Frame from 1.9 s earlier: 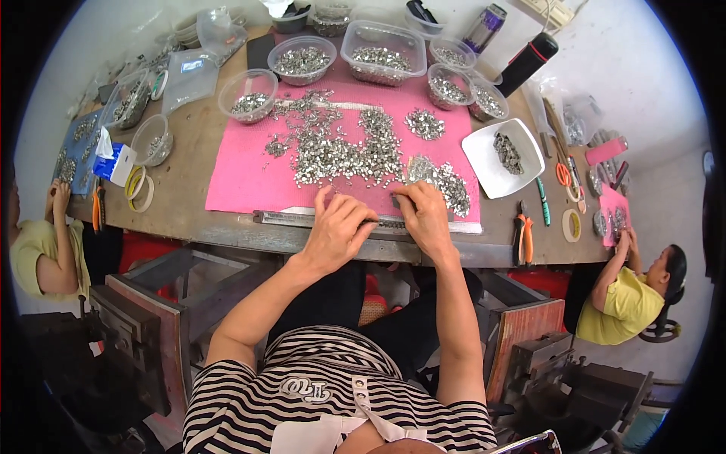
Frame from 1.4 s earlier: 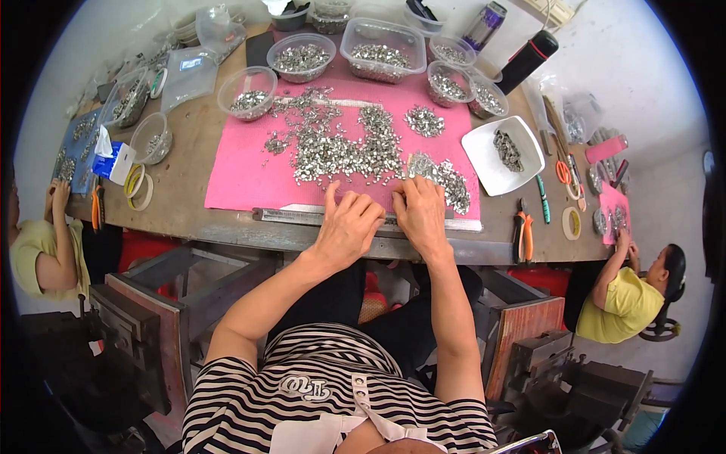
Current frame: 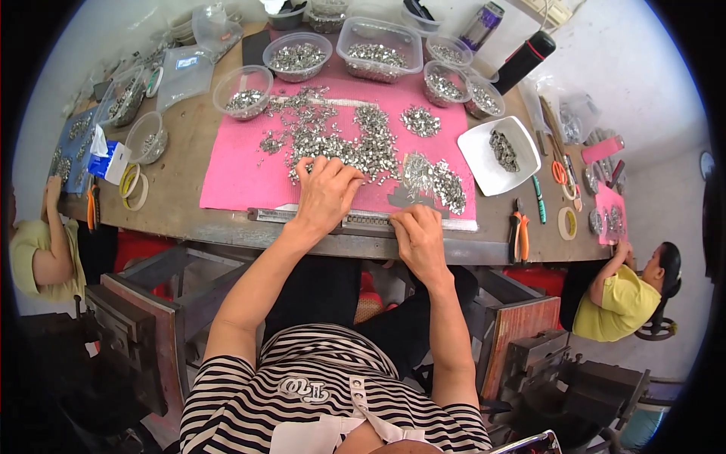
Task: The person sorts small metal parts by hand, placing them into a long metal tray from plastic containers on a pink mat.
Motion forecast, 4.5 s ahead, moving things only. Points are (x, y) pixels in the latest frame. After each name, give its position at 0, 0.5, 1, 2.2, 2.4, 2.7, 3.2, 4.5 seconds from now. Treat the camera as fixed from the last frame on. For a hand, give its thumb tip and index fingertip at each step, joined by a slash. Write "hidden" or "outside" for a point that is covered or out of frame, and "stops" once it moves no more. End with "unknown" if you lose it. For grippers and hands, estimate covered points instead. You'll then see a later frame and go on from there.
long grooved metal tray: (374, 224) (374, 224) (374, 224) (374, 224) (374, 224) (374, 224) (383, 226) (411, 244)
flat metal bar: (281, 216) (281, 216) (281, 216) (281, 216) (281, 216) (281, 216) (299, 218) (403, 238)
left hand: (359, 183)/(359, 180) (364, 183)/(359, 179) (359, 180)/(358, 177) (382, 217)/(384, 211) (384, 219)/(386, 214) (388, 222)/(389, 216) (314, 217)/(311, 208) (375, 241)/(384, 226)
right hand: (396, 221)/(395, 217) (380, 184)/(381, 180) (398, 220)/(400, 217) (395, 182)/(398, 178) (401, 189)/(404, 187) (405, 220)/(405, 218) (400, 219)/(400, 216) (411, 253)/(411, 244)

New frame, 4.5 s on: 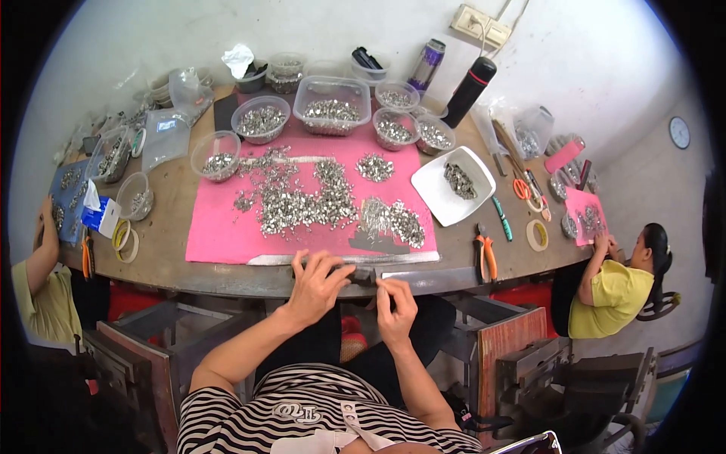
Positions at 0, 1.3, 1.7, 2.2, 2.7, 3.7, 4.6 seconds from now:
long grooved metal tray: (361, 277) (329, 267) stops
flat metal bar: (355, 272) (326, 260) stops
left hand: (345, 281)/(351, 267) (315, 177)/(315, 175) (312, 178)/(311, 175) (332, 243)/(332, 241) (333, 243)/(333, 240) (349, 265)/(349, 261) (336, 252)/(341, 239)
right hand: (379, 289)/(378, 281) (395, 176)/(399, 177) (386, 174)/(390, 172) (386, 222)/(388, 220) (366, 269)/(366, 265) (366, 272)/(366, 268) (379, 248)/(375, 244)

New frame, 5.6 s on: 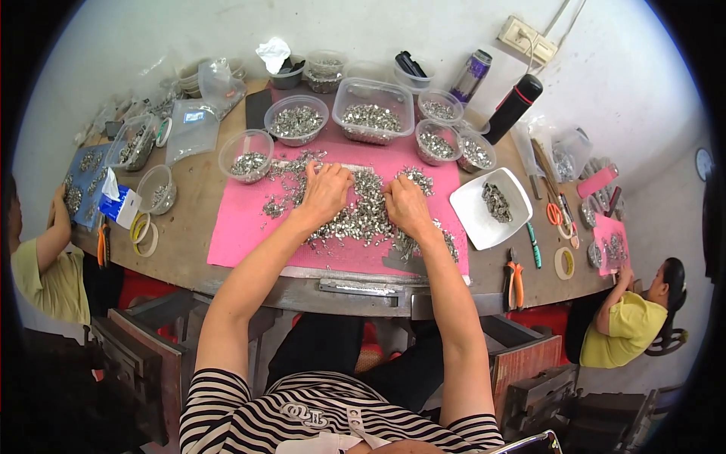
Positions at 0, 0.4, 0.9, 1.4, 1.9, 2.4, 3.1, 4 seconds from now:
left hand: (348, 182)/(349, 181) (365, 250)/(365, 247) (367, 254)/(364, 249) (366, 263)/(367, 260) (377, 287)/(377, 282) (379, 291)/(376, 286) (368, 295)/(373, 271) (367, 295)/(374, 270)
right hand: (388, 193)/(388, 192) (388, 193)/(388, 191) (386, 258)/(390, 254) (379, 264)/(379, 258) (385, 263)/(387, 259) (402, 275)/(403, 269) (384, 289)/(386, 283) (382, 287)/(384, 283)

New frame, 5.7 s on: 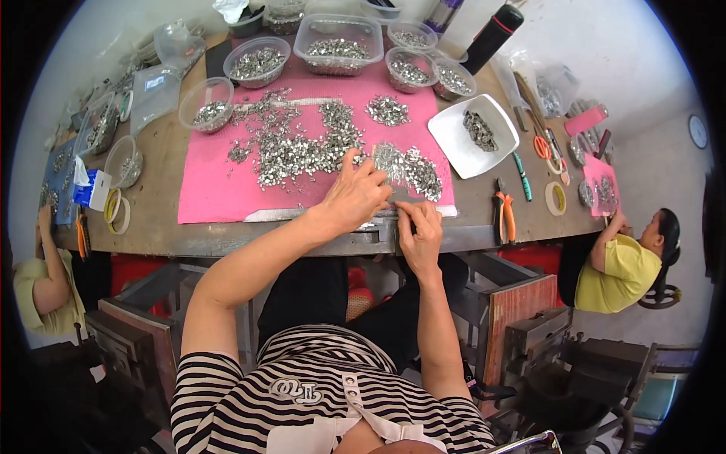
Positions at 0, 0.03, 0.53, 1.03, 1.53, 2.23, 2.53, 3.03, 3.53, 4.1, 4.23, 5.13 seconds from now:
long grooved metal tray: (358, 235) (358, 235) (358, 235) (358, 235) (358, 235) (363, 230) (355, 228) (359, 232) (359, 232) (354, 228) (352, 227) (313, 228)
flat metal bar: (362, 227) (362, 227) (362, 227) (362, 227) (362, 227) (363, 224) (354, 224) (358, 225) (358, 225) (353, 224) (351, 223) (307, 223)
left hand: (385, 205)/(380, 197) (385, 205)/(380, 197) (357, 202)/(356, 198) (349, 225)/(347, 218) (351, 225)/(348, 218) (354, 232)/(352, 227) (357, 227)/(355, 222) (351, 233)/(354, 215) (347, 231)/(350, 209) unknown
right hand: (401, 210)/(399, 203) (401, 211)/(399, 203) (412, 194)/(412, 188) (395, 209)/(397, 207) (377, 220)/(379, 219) (372, 222)/(374, 219) (369, 223)/(374, 221) (411, 196)/(413, 190) (384, 213)/(388, 211) (368, 224)/(371, 220) (367, 225)/(368, 221) (315, 180)/(318, 175)

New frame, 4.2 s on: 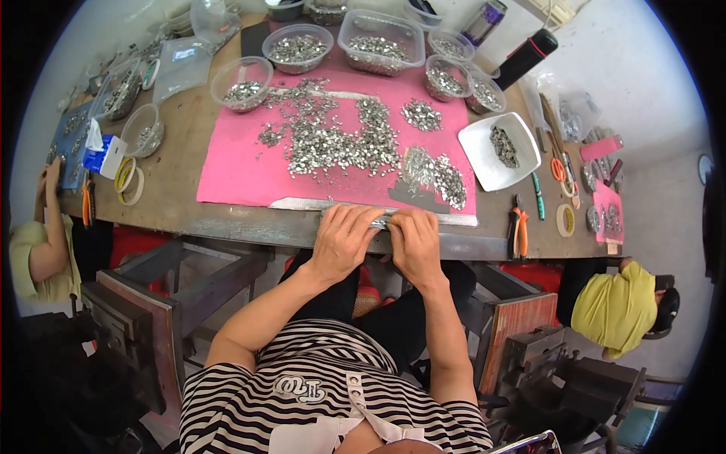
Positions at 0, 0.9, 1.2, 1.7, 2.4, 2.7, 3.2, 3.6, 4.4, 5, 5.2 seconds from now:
long grooved metal tray: (378, 226) (343, 223) (343, 223) (343, 223) (343, 223) (343, 223) (343, 223) (347, 224) (355, 223) stops
flat metal bar: (378, 221) (340, 217) (340, 217) (340, 217) (340, 217) (340, 217) (340, 217) (344, 220) (350, 218) stops
left hand: (372, 230)/(378, 208) (327, 194)/(325, 191) (323, 200)/(326, 196) (325, 201)/(328, 197) (321, 199)/(323, 196) (323, 200)/(322, 195) (335, 215)/(335, 210) (340, 219)/(338, 214) (313, 182)/(317, 176) (313, 185)/(314, 182) (319, 191)/(320, 187)
right hand: (391, 226)/(393, 222) (343, 174)/(346, 171) (354, 205)/(359, 202) (353, 219)/(356, 215) (340, 188)/(346, 185) (346, 185)/(351, 183) (362, 218)/(365, 214) (358, 220)/(360, 215) (332, 174)/(338, 172) (386, 199)/(389, 196) (386, 199)/(389, 197)

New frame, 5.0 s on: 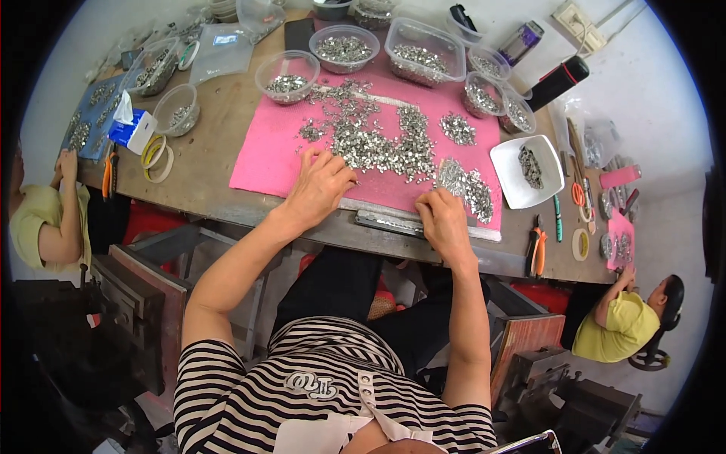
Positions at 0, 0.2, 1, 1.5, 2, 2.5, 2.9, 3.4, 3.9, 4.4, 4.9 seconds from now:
left hand: (348, 184)/(349, 182) (354, 191)/(356, 187) (385, 223)/(386, 217) (384, 228)/(387, 220) (305, 146)/(310, 129) (312, 137)/(312, 130) (330, 145)/(331, 141) (378, 195)/(381, 191) (369, 188)/(370, 183) (372, 196)/(370, 190) (385, 213)/(387, 209)
right hand: (417, 206)/(420, 204) (417, 206)/(420, 204) (400, 224)/(403, 220) (401, 222)/(404, 218) (353, 180)/(361, 176) (365, 181)/(370, 179) (370, 181)/(372, 179) (409, 218)/(411, 215) (400, 226)/(403, 221) (400, 200)/(403, 199) (406, 201)/(410, 198)

